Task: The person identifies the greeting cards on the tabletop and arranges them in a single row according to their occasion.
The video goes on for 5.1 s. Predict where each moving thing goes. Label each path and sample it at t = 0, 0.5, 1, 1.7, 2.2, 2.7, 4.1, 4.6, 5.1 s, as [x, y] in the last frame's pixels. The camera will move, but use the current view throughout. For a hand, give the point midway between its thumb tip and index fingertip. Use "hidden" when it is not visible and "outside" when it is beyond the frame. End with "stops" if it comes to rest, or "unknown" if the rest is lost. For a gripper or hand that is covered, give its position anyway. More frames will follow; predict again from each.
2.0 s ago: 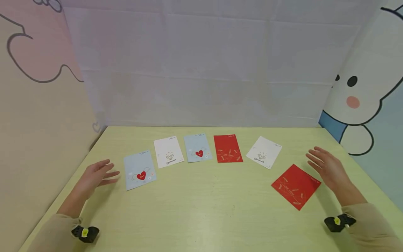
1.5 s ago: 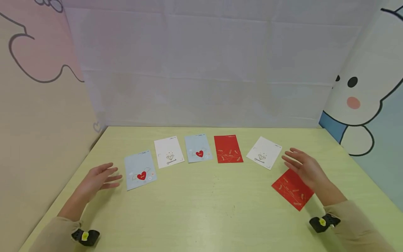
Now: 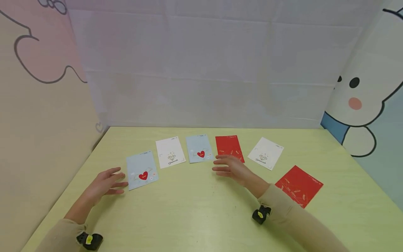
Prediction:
light blue card with red heart: [142, 170] [142, 170] [142, 170] [142, 170] [142, 170] [143, 169] [143, 170] [148, 172] [149, 180]
left hand: [121, 172] [122, 172] [122, 172] [122, 172] [124, 172] [122, 171] [128, 174] [131, 175] [132, 180]
right hand: [217, 158] [198, 160] [178, 165] [161, 168] [157, 170] [156, 171] [158, 172] [163, 171] [163, 176]

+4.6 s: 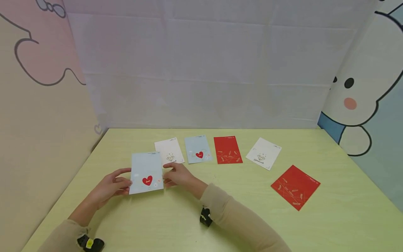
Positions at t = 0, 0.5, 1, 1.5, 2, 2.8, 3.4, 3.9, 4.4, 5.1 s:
light blue card with red heart: [147, 173] [148, 181] [138, 188] [129, 192] [124, 196] [122, 197] stops
left hand: [130, 176] [130, 181] [121, 186] [111, 191] [108, 194] [107, 194] [107, 195] [108, 194] [108, 178] [130, 174]
right hand: [161, 172] [161, 177] [153, 185] [144, 190] [140, 194] [137, 196] [137, 196] [138, 195] [149, 185] [172, 172]

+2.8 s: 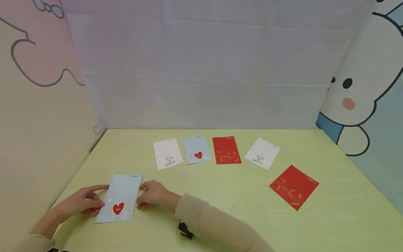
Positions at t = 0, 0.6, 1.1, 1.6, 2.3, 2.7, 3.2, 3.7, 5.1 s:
left hand: [106, 195] [106, 196] [106, 195] [107, 178] [128, 175] [141, 176] [153, 176] [162, 175] [183, 153]
right hand: [136, 197] [136, 196] [137, 196] [148, 185] [171, 172] [180, 170] [190, 165] [199, 159] [209, 147]

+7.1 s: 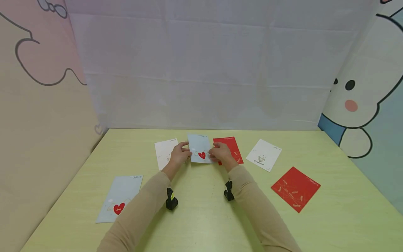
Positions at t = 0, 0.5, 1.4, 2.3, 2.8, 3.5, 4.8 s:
light blue card with red heart: [200, 149] [201, 150] [197, 151] [189, 161] [186, 166] [175, 178] [156, 194]
left hand: [189, 147] [189, 148] [184, 150] [175, 159] [170, 164] [159, 175] [141, 191]
right hand: [210, 148] [210, 148] [208, 149] [203, 157] [200, 162] [190, 172] [172, 187]

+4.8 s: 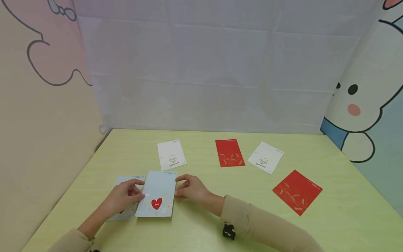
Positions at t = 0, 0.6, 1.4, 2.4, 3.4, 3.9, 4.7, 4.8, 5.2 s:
left hand: [144, 190] [143, 195] [143, 195] [144, 194] [159, 184] [174, 181] [199, 182] [201, 182] [209, 182]
right hand: [174, 187] [170, 190] [168, 188] [168, 188] [192, 175] [209, 171] [241, 164] [246, 163] [266, 162]

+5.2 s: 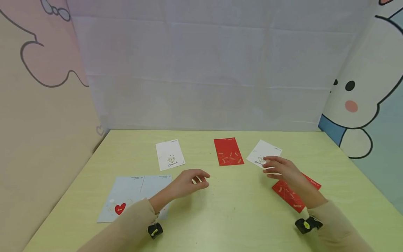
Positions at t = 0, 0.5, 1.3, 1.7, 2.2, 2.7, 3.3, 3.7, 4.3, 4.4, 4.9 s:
red card with gold wheat pattern: [295, 191] [295, 191] [295, 191] [295, 191] [295, 191] [295, 189] [292, 189] [292, 186] [289, 188] [288, 188] [282, 186]
left hand: [208, 182] [221, 184] [248, 186] [265, 185] [277, 187] [276, 190] [275, 192] [274, 192] [272, 188] [271, 187] [266, 180]
right hand: [265, 161] [288, 165] [326, 173] [327, 176] [325, 181] [320, 182] [313, 179] [308, 175] [304, 171] [303, 171] [299, 168]

